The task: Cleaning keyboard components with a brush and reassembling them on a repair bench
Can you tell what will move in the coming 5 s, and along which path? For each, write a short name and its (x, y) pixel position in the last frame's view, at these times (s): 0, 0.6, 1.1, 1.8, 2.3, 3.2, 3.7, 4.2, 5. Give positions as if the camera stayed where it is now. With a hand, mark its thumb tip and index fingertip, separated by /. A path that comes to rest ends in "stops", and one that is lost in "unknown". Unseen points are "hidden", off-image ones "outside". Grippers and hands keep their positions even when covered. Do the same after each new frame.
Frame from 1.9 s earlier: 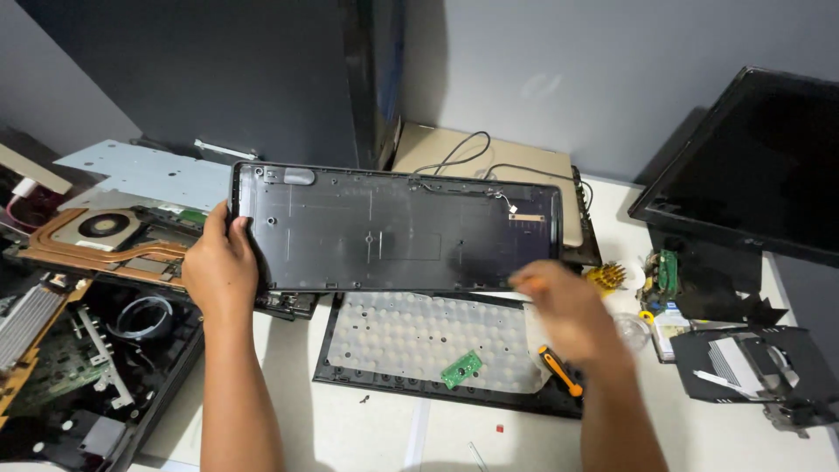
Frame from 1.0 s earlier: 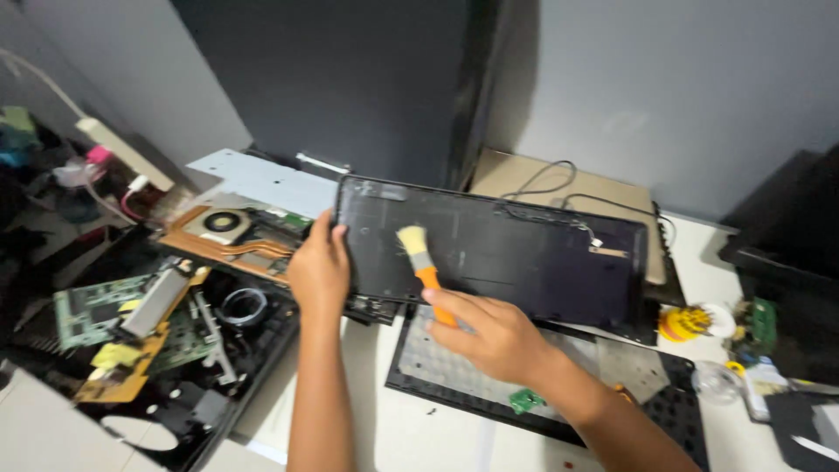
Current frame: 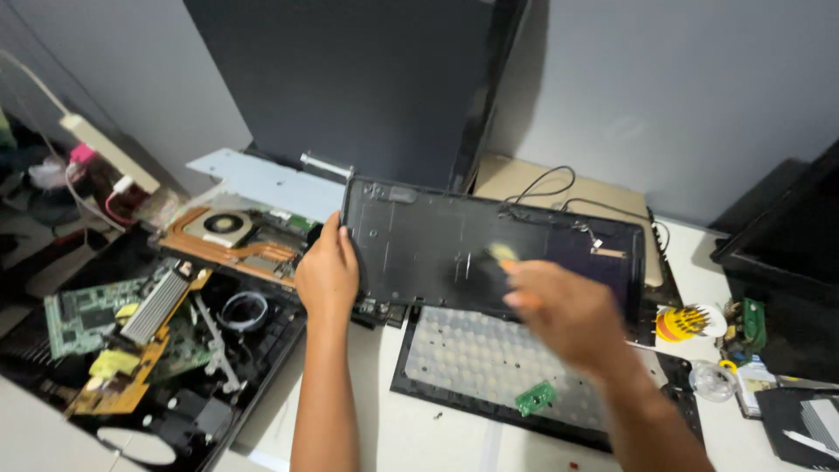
black keyboard bottom shell: (493, 256) (480, 254) (477, 259) (471, 253) (468, 259) (475, 258) stops
orange-handled paintbrush: (514, 271) (599, 257) (602, 271) (668, 254) (671, 296) (565, 337) (667, 302) (712, 328) (708, 306)
right hand: (510, 300)/(511, 286) (594, 289)/(595, 280) (598, 304)/(600, 293) (672, 274)/(671, 268) (673, 289)/(671, 286) (599, 346)/(581, 342) (688, 305)/(681, 297) (752, 348)/(739, 335) (742, 326)/(737, 309)

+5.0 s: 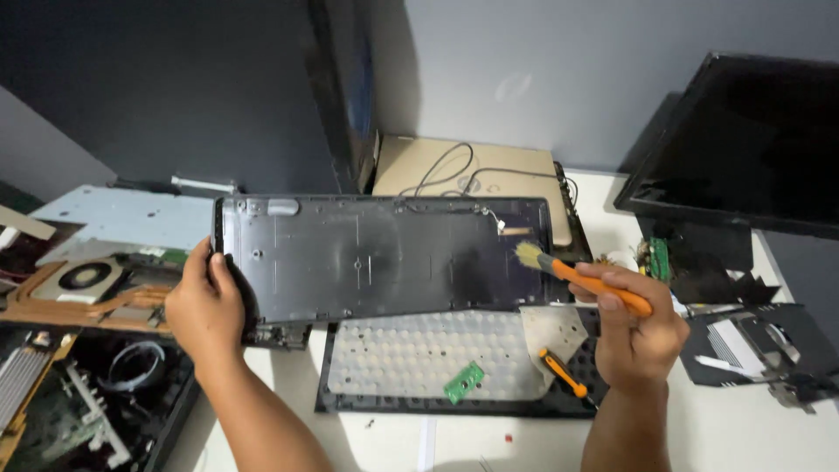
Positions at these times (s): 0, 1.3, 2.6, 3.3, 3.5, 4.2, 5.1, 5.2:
orange-handled paintbrush: (581, 278) (663, 315) (761, 326) (648, 295) (664, 323) (453, 284) (347, 335) (349, 325)
right hand: (611, 294)/(608, 276) (726, 370)/(737, 341) outside (703, 321)/(698, 297) (715, 365)/(711, 337) (457, 322)/(449, 304) (379, 361)/(363, 343) (376, 357)/(380, 363)

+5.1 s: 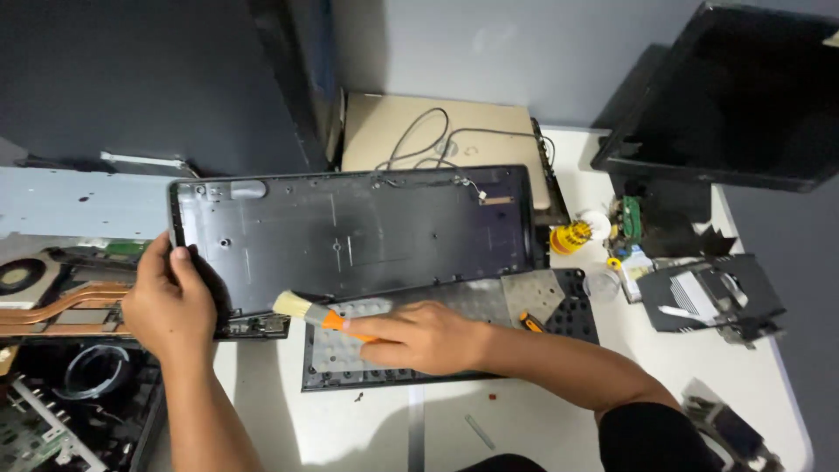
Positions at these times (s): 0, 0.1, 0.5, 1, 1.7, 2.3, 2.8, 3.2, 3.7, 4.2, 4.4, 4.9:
black keyboard bottom shell: (357, 240) (360, 240) (365, 238) (375, 234) (370, 236) (366, 234) (368, 237) (377, 259) (371, 211) (371, 211) (368, 244) (385, 261)
orange-handled paintbrush: (334, 321) (336, 312) (330, 292) (320, 292) (294, 341) (419, 323) (572, 265) (506, 262) (557, 160) (540, 153) (531, 170) (513, 266)
left hand: (177, 255)/(170, 236) (181, 255)/(173, 235) (181, 256)/(173, 238) (184, 254)/(176, 238) (180, 254)/(171, 238) (177, 253)/(167, 239) (178, 251)/(172, 236) (183, 270)/(170, 231) (163, 237)/(147, 186) (151, 204)/(160, 209) (45, 282)/(128, 259) (202, 318)/(183, 255)
right hand: (369, 344)/(352, 329) (367, 343)/(371, 348) (359, 333)/(351, 335) (336, 326)/(337, 320) (306, 388)/(313, 376) (433, 338)/(437, 336) (564, 301)/(561, 300) (487, 310)/(488, 290) (548, 201)/(543, 188) (539, 174)/(531, 165) (522, 224)/(518, 208) (507, 293)/(499, 291)

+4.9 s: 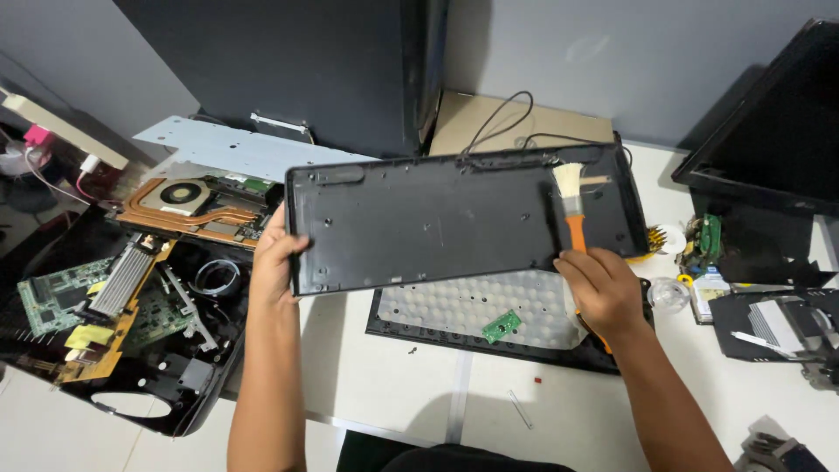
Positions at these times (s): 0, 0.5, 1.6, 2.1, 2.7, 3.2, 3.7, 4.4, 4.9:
black keyboard bottom shell: (461, 219) (458, 213) (465, 217) (448, 218) (439, 197) (441, 210) (432, 229) (479, 320) (511, 324)
orange-handled paintbrush: (578, 239) (538, 218) (370, 238) (552, 273) (684, 381) (676, 370) (558, 324) (778, 438) (763, 440)
orange and black screwdriver: (604, 344) (604, 344) (604, 344) (604, 344) (604, 344) (608, 316) (498, 341) (676, 351) (674, 345)
left hand: (308, 243)/(300, 193) (316, 226)/(297, 183) (300, 219)/(299, 189) (296, 215)/(292, 183) (290, 223)/(287, 183) (277, 243)/(277, 199) (262, 259)/(261, 214) (331, 299)/(336, 263) (376, 295)/(380, 267)
right hand: (569, 263)/(561, 261) (529, 247)/(529, 231) (380, 267)/(376, 258) (567, 281)/(559, 289) (605, 346)/(611, 319) (612, 335)/(621, 320) (525, 334)/(494, 320) (677, 369)/(674, 355) (670, 360)/(681, 365)

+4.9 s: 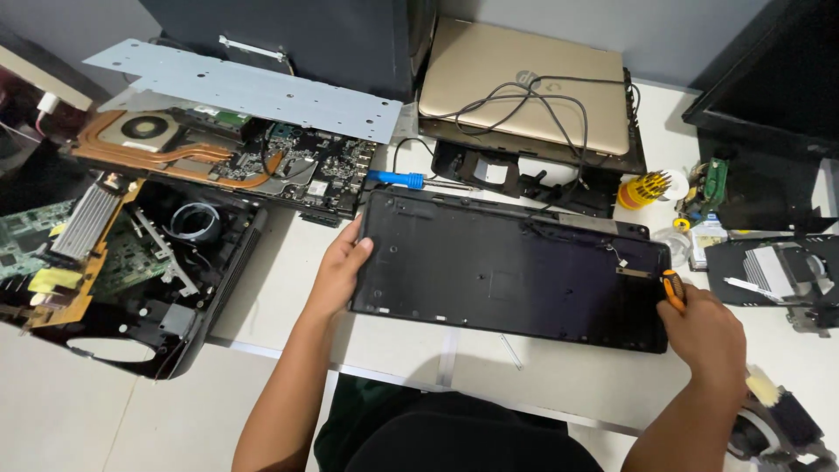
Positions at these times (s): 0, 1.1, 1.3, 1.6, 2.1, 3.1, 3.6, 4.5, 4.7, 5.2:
black keyboard bottom shell: (509, 273) (486, 270) (487, 269) (495, 269) stops
orange-handled paintbrush: (752, 379) (684, 235) (671, 220) (619, 231) (530, 251) (628, 241) (770, 358) hidden hidden (717, 333)
orange and black screwdriver: (673, 291) (589, 217) (583, 205) (569, 182) (515, 242) (616, 238) (694, 272) (671, 287) stops
small green circuit board: hidden hidden hidden hidden (495, 252) (587, 242) (661, 273) (656, 285) (654, 286) hidden
pale gray perforated metal plate: (252, 92) (252, 92) (252, 92) (252, 92) (252, 92) (252, 92) (252, 92) (252, 92) (232, 93) hidden
left hand: (370, 241)/(374, 212) (339, 242)/(333, 223) (336, 242)/(332, 224) (351, 253)/(345, 229) (462, 262)/(468, 232) (523, 256)/(520, 213) (471, 234)/(475, 209) (303, 138)/(325, 135) (302, 136)/(327, 125) (406, 155)/(411, 117)
right hand: (668, 305)/(677, 311) (596, 222)/(585, 202) (593, 214)/(582, 197) (571, 207)/(573, 197) (519, 268)/(512, 263) (608, 258)/(614, 262) (664, 279)/(678, 299) (660, 281)/(682, 266) (657, 288)/(678, 269) (668, 236)/(681, 204)

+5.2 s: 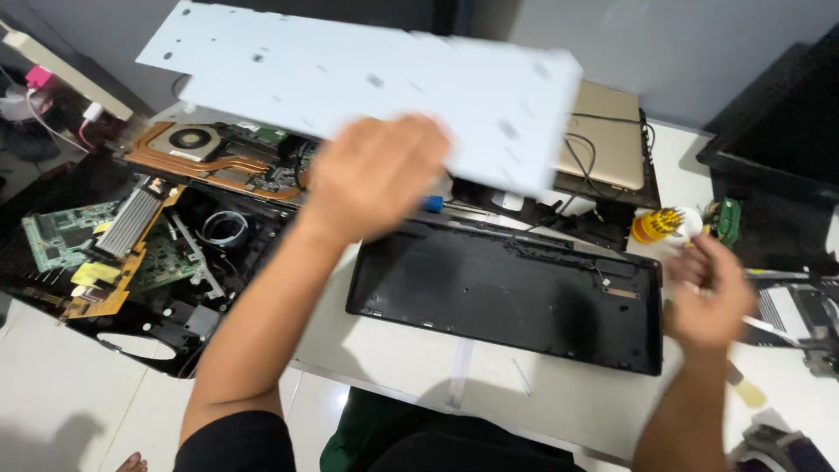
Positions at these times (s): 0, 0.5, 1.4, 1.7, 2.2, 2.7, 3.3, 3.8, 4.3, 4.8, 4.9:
pale gray perforated metal plate: (374, 94) (552, 194) (572, 203) (670, 166) (793, 168) (575, 310) (524, 293) (517, 290) (517, 292) stops
left hand: (440, 169)/(445, 136) (611, 232)/(662, 263) (410, 193)/(411, 172) (466, 201)/(461, 181) (475, 223)/(481, 199) (411, 270)/(422, 264) (375, 262)/(365, 244) (379, 261)/(369, 240) (373, 252)/(377, 236) (372, 260)/(373, 240) (379, 267)/(376, 242)
right hand: (681, 265)/(695, 234) (694, 318)/(687, 260) (714, 260)/(716, 251) (780, 251)/(776, 253) (726, 241)/(745, 216) (617, 341)/(552, 318) (521, 315)/(483, 304) (507, 327)/(488, 305) (518, 324)/(490, 316) (515, 329)/(493, 318) (514, 333)/(495, 318)

